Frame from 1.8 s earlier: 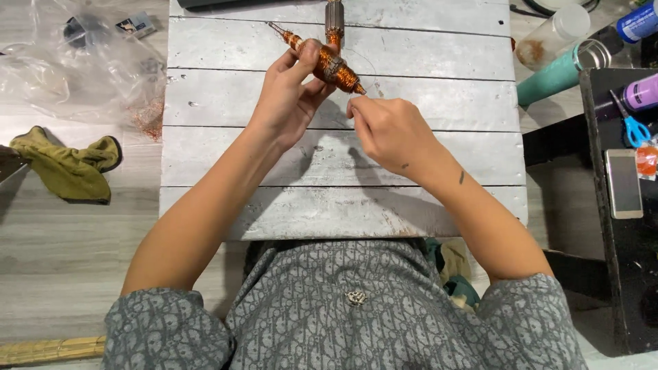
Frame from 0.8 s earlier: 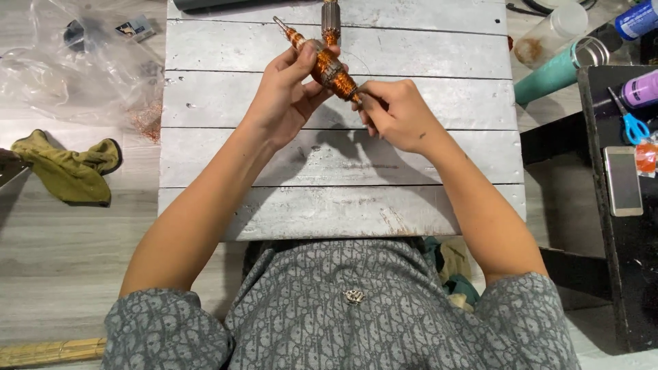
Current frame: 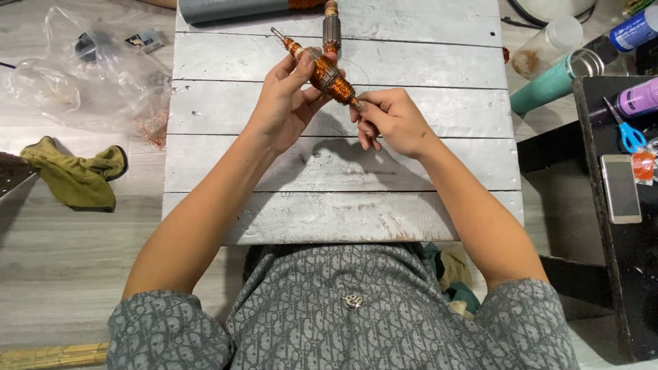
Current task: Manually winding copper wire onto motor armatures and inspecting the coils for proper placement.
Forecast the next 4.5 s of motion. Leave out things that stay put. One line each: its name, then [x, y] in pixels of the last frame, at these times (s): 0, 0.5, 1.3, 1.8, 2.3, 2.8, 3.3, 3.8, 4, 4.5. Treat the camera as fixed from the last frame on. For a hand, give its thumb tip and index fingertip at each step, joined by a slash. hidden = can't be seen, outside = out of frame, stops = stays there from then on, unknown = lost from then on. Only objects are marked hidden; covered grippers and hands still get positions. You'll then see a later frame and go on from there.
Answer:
large copper-wound motor armature: [324, 73] [327, 79] [317, 64] [325, 69] [337, 87] [339, 81] [311, 26] [305, 46] [311, 54] [322, 80]
left hand: [315, 59]/[322, 56] [325, 65]/[324, 58] [303, 52]/[304, 47] [315, 60]/[314, 49] [331, 76]/[337, 65] [327, 73]/[346, 54] [303, 11]/[298, 5] [317, 53]/[308, 25] [330, 66]/[319, 38] [329, 86]/[332, 66]
right hand: [357, 105]/[354, 124] [363, 107]/[370, 121] [372, 94]/[359, 109] [367, 87]/[363, 84] [387, 77]/[375, 54] [361, 64]/[351, 66] [299, 88]/[287, 92] [315, 107]/[314, 114] [324, 97]/[321, 97] [356, 71]/[347, 76]

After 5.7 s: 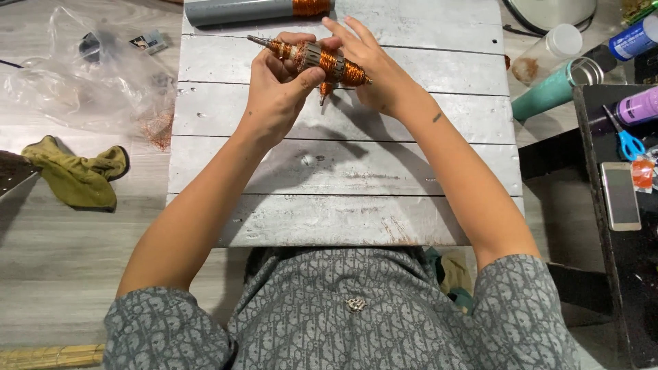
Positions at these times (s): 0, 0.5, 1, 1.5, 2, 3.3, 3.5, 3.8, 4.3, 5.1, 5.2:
large copper-wound motor armature: [321, 61] [259, 9] [241, 6] [239, 10] [242, 14] hidden hidden hidden hidden [261, 15] [257, 17]
small dark motor armature with copper end: [329, 82] [371, 76] [382, 91] [379, 87] [379, 87] [362, 106] [362, 105] [363, 107] [363, 104] [386, 105] [382, 106]
left hand: [324, 70]/[313, 39] [242, 11]/[234, 13] [224, 3]/[229, 3] [218, 5]/outside [223, 7]/outside [257, 15]/[231, 35] [257, 20]/[230, 37] [257, 18]/[235, 35] unknown
right hand: [357, 70]/[321, 53] [368, 86]/[363, 62] [379, 103]/[374, 91] [376, 101]/[377, 76] [374, 98]/[378, 76] [353, 105]/[336, 83] [353, 106]/[336, 80] [361, 112]/[324, 107] [345, 105]/[356, 83] [365, 108]/[382, 86] [359, 111]/[375, 86]

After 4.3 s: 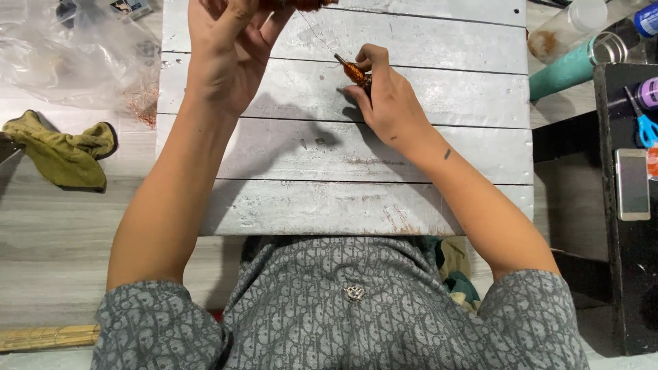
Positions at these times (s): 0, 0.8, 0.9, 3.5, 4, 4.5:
small dark motor armature with copper end: [368, 85] [397, 89] [391, 89] [449, 48] [448, 59] [441, 80]
right hand: [348, 86]/[361, 61] [370, 89]/[390, 65] [363, 93]/[382, 64] [431, 53]/[433, 31] [429, 63]/[413, 50] [433, 82]/[414, 55]

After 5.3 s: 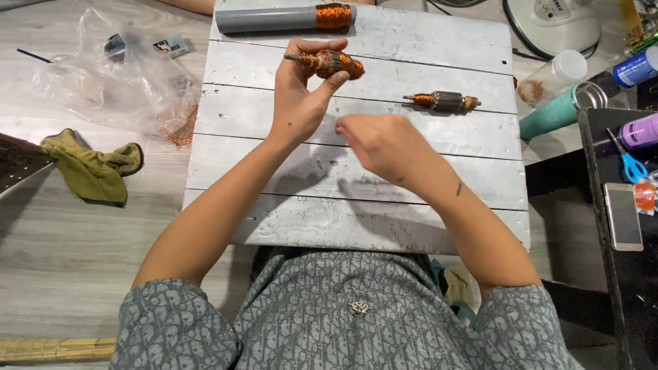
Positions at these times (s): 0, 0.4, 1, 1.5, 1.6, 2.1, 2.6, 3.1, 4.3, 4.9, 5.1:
large copper-wound motor armature: [331, 64] [372, 106] [350, 82] [364, 93] [360, 77] [340, 74] [349, 93] [351, 79] [345, 66] [369, 62] [382, 44]
left hand: [346, 74]/[329, 53] [372, 118]/[372, 90] [360, 99]/[354, 71] [359, 101]/[361, 74] [353, 87]/[353, 59] [350, 88]/[346, 60] [347, 97]/[350, 67] [343, 72]/[352, 66] [353, 77]/[348, 55] [318, 39]/[305, 13] outside/[199, 37]
right hand: [344, 130]/[348, 132] [416, 66]/[403, 77] [366, 108]/[362, 111] [388, 100]/[379, 103] [373, 98]/[368, 107] [354, 108]/[350, 108] [372, 89]/[365, 90] [365, 81]/[370, 82] [366, 86]/[378, 40] [364, 74]/[364, 64] [375, 56]/[372, 47]

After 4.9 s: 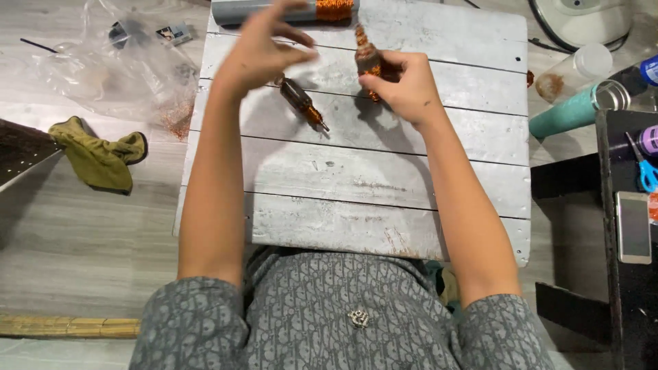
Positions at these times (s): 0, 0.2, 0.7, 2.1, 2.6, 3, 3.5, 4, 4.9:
large copper-wound motor armature: [368, 64] [384, 43] [361, 54] [388, 42] [386, 43] [396, 49] [421, 36] [410, 42] [443, 46]
small dark motor armature with copper end: [297, 98] [297, 98] [297, 98] [297, 98] [297, 98] [297, 98] [297, 98] [339, 73] [366, 142]
left hand: [314, 39]/[301, 9] outside/[192, 31] [219, 8]/[213, 50] [416, 209]/[416, 178] [396, 198]/[438, 190] [397, 221]/[441, 211] [418, 204]/[433, 179] [317, 87]/[324, 63] [450, 63]/[444, 44]
right hand: [362, 76]/[362, 65] [375, 56]/[372, 46] [354, 70]/[355, 62] [381, 50]/[382, 52] [385, 35]/[392, 25] [391, 50]/[390, 45] [413, 45]/[411, 30] [405, 49]/[399, 42] [432, 71]/[439, 32]

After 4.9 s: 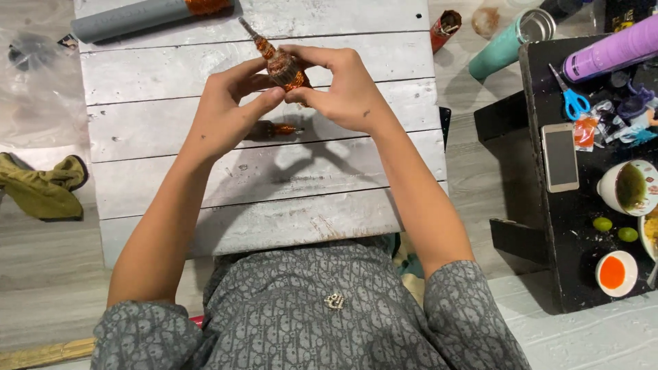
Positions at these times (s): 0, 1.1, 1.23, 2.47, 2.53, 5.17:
large copper-wound motor armature: [284, 68] [286, 95] [284, 92] [179, 54] [177, 51] hidden
small dark motor armature with copper end: [262, 131] [262, 131] [262, 131] [262, 131] [227, 147] [317, 106]
left hand: [286, 91]/[287, 65] [297, 106]/[293, 98] [295, 102]/[289, 93] [179, 68]/[185, 68] [173, 64]/[182, 64] unknown
right hand: [285, 93]/[280, 51] [436, 119]/[458, 109] [442, 119]/[461, 111] [236, 114]/[261, 104] [216, 136]/[249, 105] [281, 83]/[278, 30]

